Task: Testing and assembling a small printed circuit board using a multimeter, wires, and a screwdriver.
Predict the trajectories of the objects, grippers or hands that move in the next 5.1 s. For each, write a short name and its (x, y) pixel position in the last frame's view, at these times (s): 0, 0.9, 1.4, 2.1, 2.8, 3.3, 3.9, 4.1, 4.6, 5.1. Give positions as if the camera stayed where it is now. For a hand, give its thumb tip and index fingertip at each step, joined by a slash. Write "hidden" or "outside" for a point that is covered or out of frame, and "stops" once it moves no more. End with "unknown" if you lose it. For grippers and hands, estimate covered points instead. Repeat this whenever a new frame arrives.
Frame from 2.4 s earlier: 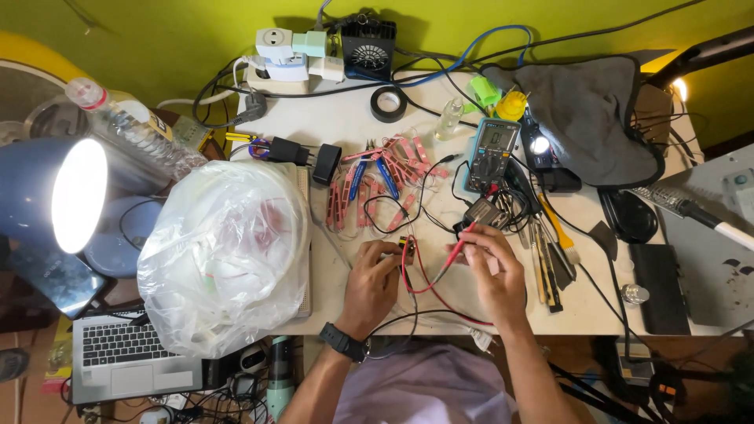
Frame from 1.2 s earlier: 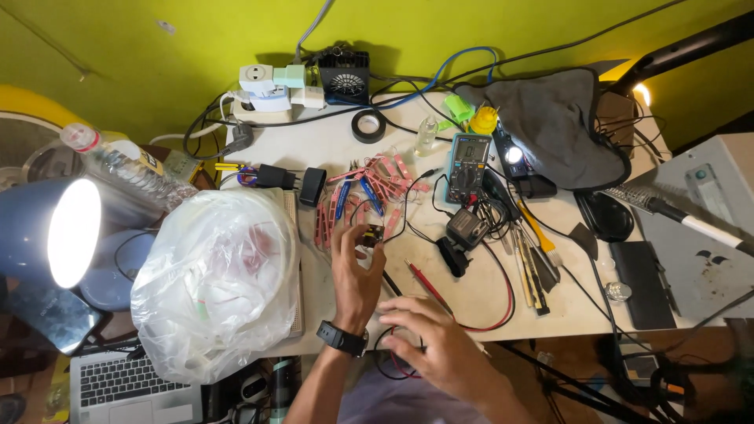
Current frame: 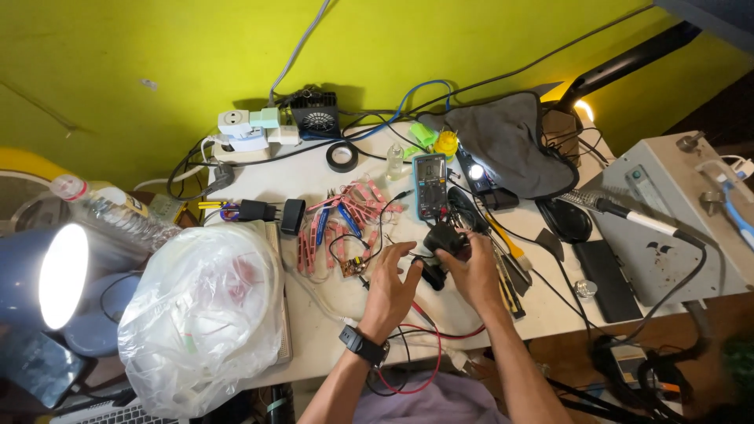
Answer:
black power adapter with white sticker: (445, 240) (406, 266) (398, 275) (401, 284) (406, 287) (423, 276) (363, 262) (379, 263) stops
left hand: (420, 264)/(415, 245) (393, 270)/(399, 249) (384, 262)/(394, 278) (395, 278)/(403, 263) (389, 272)/(404, 277) (442, 311)/(415, 248) (363, 258)/(367, 246) (371, 253)/(373, 249) (358, 256)/(366, 255) (380, 268)/(367, 250)
right hand: (434, 252)/(460, 238) (415, 285)/(416, 263) (426, 282)/(423, 262) (418, 272)/(428, 304) (425, 265)/(428, 307) (440, 251)/(437, 285) (409, 285)/(409, 274) (381, 283)/(389, 253) stops

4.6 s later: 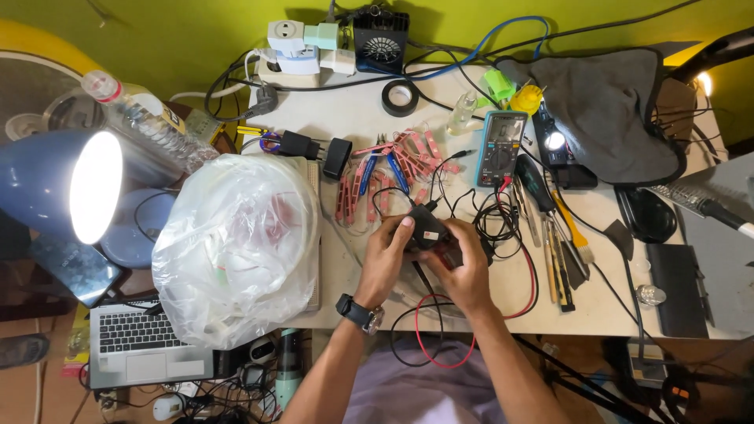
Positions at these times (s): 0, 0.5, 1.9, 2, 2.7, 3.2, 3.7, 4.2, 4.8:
black power adapter with white sticker: (425, 228) (423, 227) (414, 238) (414, 240) (414, 243) (410, 241) (421, 242) (462, 234) (459, 242)
left hand: (405, 217)/(411, 216) (430, 236)/(415, 212) (442, 256)/(401, 228) (444, 258)/(402, 229) (446, 261)/(405, 230) (440, 251)/(400, 228) (451, 257)/(411, 226) (492, 251)/(460, 228) (449, 227)/(451, 214)
right hand: (418, 252)/(441, 217) (423, 252)/(442, 223) (426, 252)/(435, 227) (427, 252)/(433, 230) (418, 256)/(428, 239) (415, 259)/(430, 234) (483, 248)/(482, 235) (540, 248)/(543, 241) (554, 275)/(560, 259)

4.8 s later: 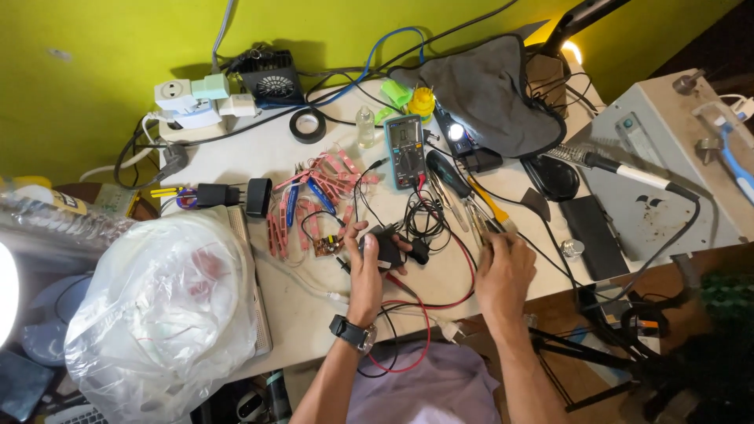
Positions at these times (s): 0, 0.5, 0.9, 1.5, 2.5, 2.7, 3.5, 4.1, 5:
black power adapter with white sticker: (384, 247) (378, 237) (327, 224) (412, 234) (423, 240) stops
black plastic adapter cover: (418, 251) (418, 251) (381, 218) (364, 226) stops
yellow and black utility knife: (488, 236) (493, 242) (404, 234) (470, 238) (492, 238) (511, 232) (489, 252) (479, 264) (471, 273)
left hand: (368, 236)/(372, 223) (405, 246)/(370, 218) (359, 227)/(311, 203) (439, 254)/(404, 215) (432, 264)/(410, 225) stops
right hand: (485, 253)/(486, 237) (485, 264)/(492, 251) (404, 241)/(403, 231) (473, 264)/(469, 231) (495, 246)/(516, 232) (543, 217)/(527, 213) (455, 236)/(453, 224) (449, 247)/(444, 235) (441, 250)/(435, 238)

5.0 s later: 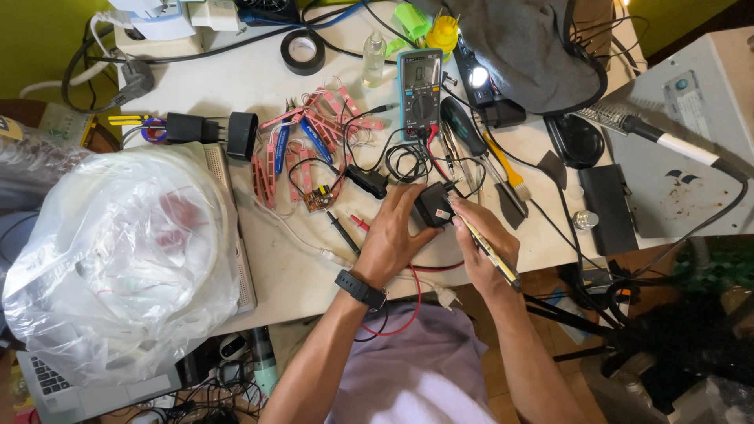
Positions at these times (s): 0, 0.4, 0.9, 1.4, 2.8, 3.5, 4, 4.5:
yellow and black utility knife: (485, 245) (473, 256) (478, 242) (490, 249) (491, 235) (507, 250) stops
right hand: (455, 218)/(450, 204) (447, 224)/(445, 209) (449, 213)/(445, 196) (464, 224)/(457, 209) (457, 214)/(450, 200) (473, 230)/(467, 217) (469, 228)/(463, 215) (470, 225)/(462, 213)

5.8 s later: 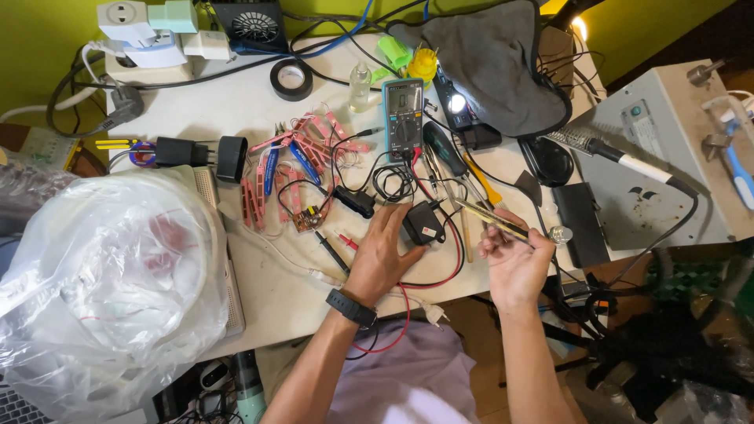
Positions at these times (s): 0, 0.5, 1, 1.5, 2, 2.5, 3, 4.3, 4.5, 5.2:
yellow and black utility knife: (497, 221) (490, 225) (502, 225) (492, 214) (474, 244) (460, 241) (454, 239) stops
right hand: (536, 232)/(500, 210) (505, 235)/(493, 215) (536, 243)/(508, 211) (486, 244)/(499, 208) (474, 245)/(464, 235) (473, 250)/(452, 221) (460, 254)/(442, 220) (459, 254)/(438, 218) stops

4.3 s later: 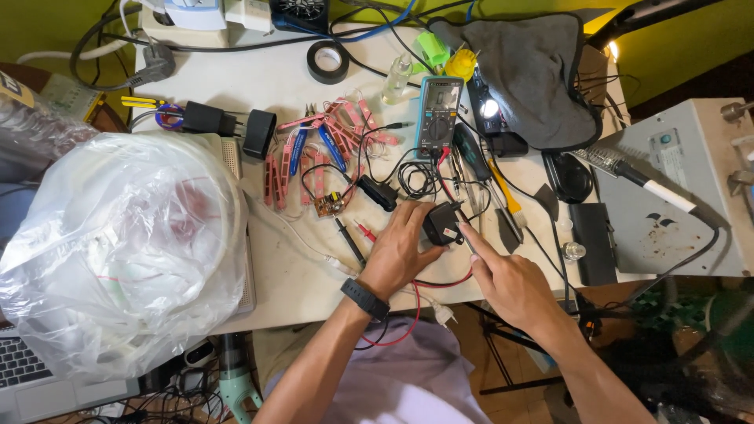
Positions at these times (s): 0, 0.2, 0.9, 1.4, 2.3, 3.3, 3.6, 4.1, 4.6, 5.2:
right hand: (479, 260)/(461, 222) (477, 259)/(458, 221) (481, 261)/(459, 223) (494, 263)/(468, 218) (492, 267)/(482, 235) (484, 277)/(478, 236) (488, 272)/(480, 232) (496, 279)/(480, 232) (496, 279)/(477, 237) (497, 284)/(483, 243)

